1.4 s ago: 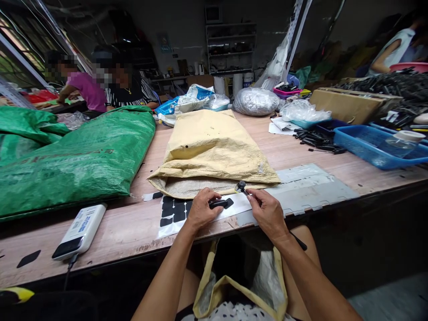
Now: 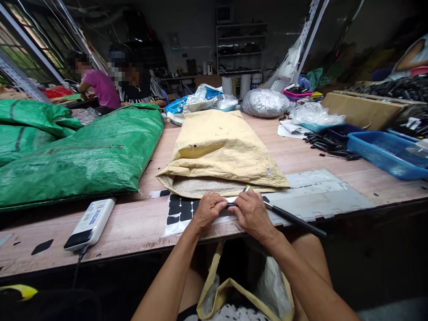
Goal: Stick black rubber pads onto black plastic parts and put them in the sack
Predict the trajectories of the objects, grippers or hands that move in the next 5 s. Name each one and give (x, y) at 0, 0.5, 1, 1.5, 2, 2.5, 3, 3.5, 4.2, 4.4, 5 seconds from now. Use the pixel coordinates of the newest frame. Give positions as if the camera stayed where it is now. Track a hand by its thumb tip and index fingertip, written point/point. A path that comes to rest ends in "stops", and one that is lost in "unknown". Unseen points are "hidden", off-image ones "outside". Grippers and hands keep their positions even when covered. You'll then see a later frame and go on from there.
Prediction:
small hammer with black handle: (281, 212) (281, 213) (282, 213) (284, 214) (283, 213) (283, 214) (283, 214) (278, 216) (275, 221) (271, 227) (284, 216)
black plastic part: (227, 203) (227, 204) (250, 247) hidden hidden hidden hidden hidden hidden hidden hidden
left hand: (226, 203)/(228, 209) (226, 198)/(222, 213) (246, 242)/(245, 252) (263, 283)/(262, 281) (229, 166)/(231, 154) (245, 167)/(238, 166) (228, 203)/(226, 200) (228, 209)/(229, 203) (227, 208)/(229, 203) (226, 208)/(228, 204) (227, 212)/(228, 206)
right hand: (230, 206)/(236, 210) (253, 200)/(257, 198) (255, 198)/(257, 199) (255, 199)/(257, 199) (255, 198)/(257, 199) (254, 198)/(256, 199) (255, 199)/(257, 199) (254, 197)/(250, 193) (247, 203)/(241, 196) (246, 206)/(241, 201) (259, 200)/(255, 196)

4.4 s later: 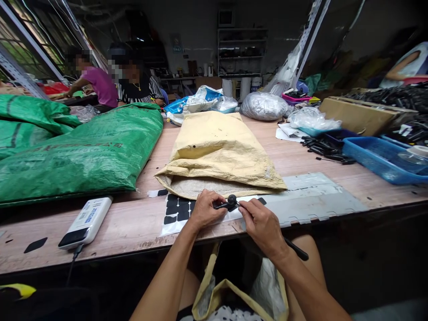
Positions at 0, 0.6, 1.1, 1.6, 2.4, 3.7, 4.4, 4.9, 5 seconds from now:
small hammer with black handle: (268, 228) (281, 218) (281, 217) (281, 217) (281, 218) (279, 218) (271, 224) (282, 222) (284, 221)
left hand: (224, 209)/(226, 204) (225, 212)/(226, 207) (223, 212)/(226, 206) (244, 284)/(245, 276) (227, 164)/(232, 152) (225, 209)/(225, 204) (224, 210)/(224, 205) (224, 203)/(224, 206) (223, 200)/(223, 208)
right hand: (244, 206)/(239, 202) (256, 201)/(253, 198) (255, 201)/(254, 198) (254, 201)/(254, 198) (254, 201)/(254, 198) (257, 198)/(253, 192) (246, 204)/(239, 196) (257, 200)/(252, 194) (258, 201)/(254, 197)

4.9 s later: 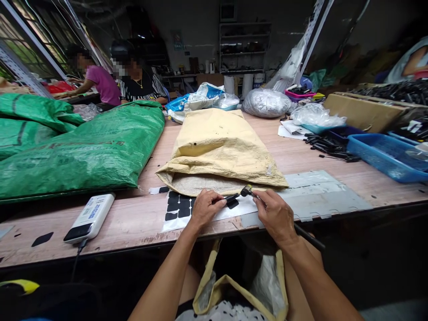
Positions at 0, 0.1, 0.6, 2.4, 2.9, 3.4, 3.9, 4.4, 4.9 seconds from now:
left hand: (225, 201)/(225, 203) (223, 198)/(223, 205) (221, 195)/(216, 208) (268, 171)/(266, 167) unknown

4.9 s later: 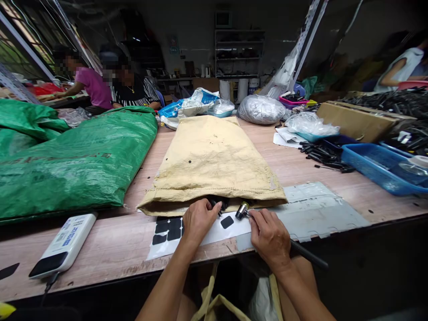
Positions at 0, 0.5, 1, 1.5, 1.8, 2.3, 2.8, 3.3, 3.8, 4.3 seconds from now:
small hammer with black handle: (282, 238) (282, 238) (268, 251) (264, 259) (268, 256) (281, 243) stops
black plastic part: (215, 207) (220, 226) (219, 228) (218, 229) (220, 228) (218, 229) (220, 226) hidden hidden hidden
left hand: (218, 204)/(210, 212) (219, 232)/(218, 228) (221, 233)/(220, 227) (221, 233)/(219, 228) (220, 232)/(220, 227) (220, 229)/(220, 229) (217, 222)/(217, 233) (244, 296)/(244, 295) (222, 223)/(234, 216) (227, 219)/(229, 212)
right hand: (252, 218)/(250, 213) (254, 218)/(249, 212) (243, 229)/(236, 219) (237, 235)/(226, 225) (244, 232)/(234, 220) (254, 222)/(247, 214) stops

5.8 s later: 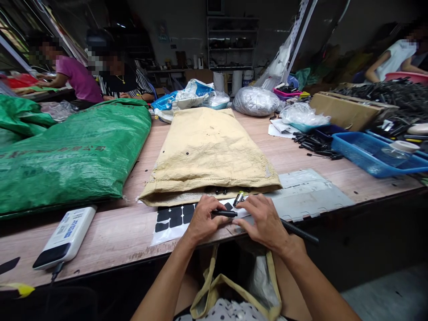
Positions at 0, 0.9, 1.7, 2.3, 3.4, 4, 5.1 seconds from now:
small hammer with black handle: (276, 219) (269, 235) (280, 222) (278, 218) (279, 218) (279, 217) (263, 232)
black plastic part: hidden hidden hidden hidden hidden (211, 198) (216, 211)
left hand: (227, 217)/(227, 213) (224, 215)/(224, 215) (223, 216)/(226, 211) (225, 209)/(226, 211) (210, 189)/(213, 185) (212, 199)/(211, 195) (218, 214)/(218, 214)
right hand: (237, 217)/(239, 210) (248, 219)/(235, 205) (257, 207)/(252, 199) (255, 206)/(253, 200) (255, 206)/(253, 200) (255, 206)/(252, 200) (237, 218)/(226, 209)

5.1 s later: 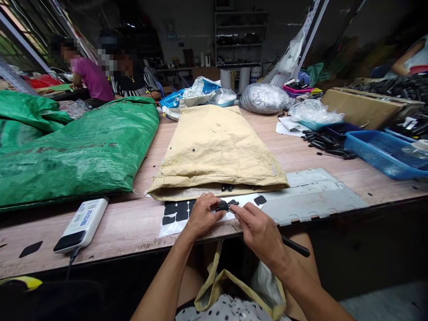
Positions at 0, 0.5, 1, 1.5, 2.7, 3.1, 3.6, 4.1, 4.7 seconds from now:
small hammer with black handle: (269, 229) (273, 229) (283, 214) (283, 213) (283, 214) (283, 213) (284, 213) (269, 226) (272, 224)
black plastic part: hidden hidden hidden hidden (223, 181) (220, 188) (225, 206) stops
left hand: (224, 210)/(224, 210) (223, 211)/(225, 206) (224, 207)/(225, 206) (224, 206)/(225, 206) (226, 185)/(225, 178) (220, 192)/(222, 187) (226, 209)/(227, 205) stops
right hand: (242, 215)/(232, 205) (251, 210)/(242, 201) (260, 202)/(256, 197) (259, 201)/(256, 196) (259, 202)/(256, 197) (259, 202)/(256, 197) (257, 201)/(256, 196) (246, 209)/(238, 201) (248, 208)/(241, 198)

